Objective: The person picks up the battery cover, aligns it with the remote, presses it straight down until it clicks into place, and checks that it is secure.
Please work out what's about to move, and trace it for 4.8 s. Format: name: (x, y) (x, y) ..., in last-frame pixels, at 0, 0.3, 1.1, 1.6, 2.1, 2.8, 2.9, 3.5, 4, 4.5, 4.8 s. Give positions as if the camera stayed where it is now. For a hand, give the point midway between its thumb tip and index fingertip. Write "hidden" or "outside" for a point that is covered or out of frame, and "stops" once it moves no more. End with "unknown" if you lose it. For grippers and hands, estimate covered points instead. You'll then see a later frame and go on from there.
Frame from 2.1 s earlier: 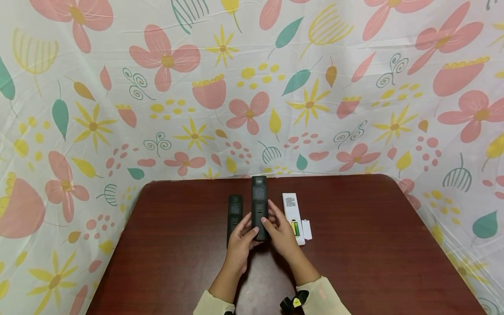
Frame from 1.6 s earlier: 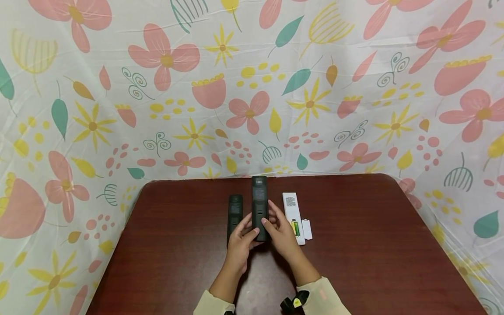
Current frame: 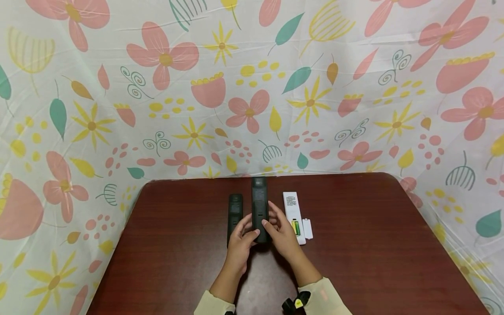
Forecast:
black remote control: (260, 209) (260, 210) (260, 215) (261, 217) stops
right hand: (273, 211) (273, 212) (273, 216) (273, 218) (274, 220) (274, 221) stops

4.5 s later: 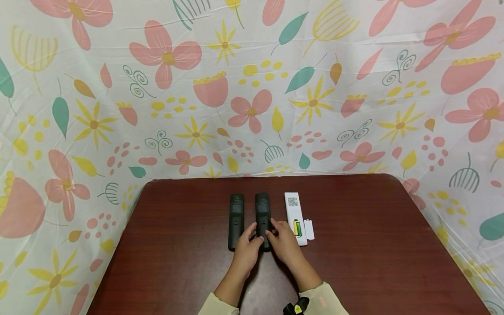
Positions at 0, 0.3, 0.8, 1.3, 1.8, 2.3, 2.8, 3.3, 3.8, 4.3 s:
left hand: (267, 229) (267, 228) (267, 230) (267, 230) (266, 229) (267, 227) (268, 226) (274, 228) (282, 232) (288, 235)
right hand: (277, 225) (277, 225) (277, 226) (277, 227) (276, 226) (275, 224) (280, 222) (286, 221) (294, 220) (307, 219)

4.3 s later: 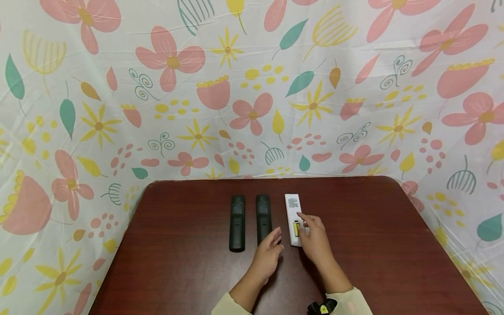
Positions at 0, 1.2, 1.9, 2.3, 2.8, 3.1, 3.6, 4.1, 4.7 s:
left hand: (289, 236) (299, 240) (301, 240) (302, 241) (301, 239) stops
right hand: (307, 220) (320, 225) (318, 226) (318, 227) (317, 228) (315, 230) stops

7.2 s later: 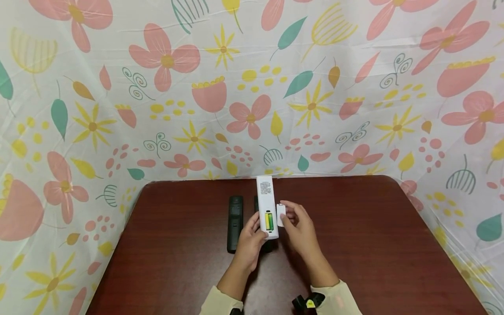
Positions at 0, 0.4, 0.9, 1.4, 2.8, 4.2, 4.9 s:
white battery cover: (281, 213) (274, 215) (267, 219) (267, 219) (266, 220) (266, 226) (266, 227)
right hand: (289, 208) (283, 209) (278, 212) stops

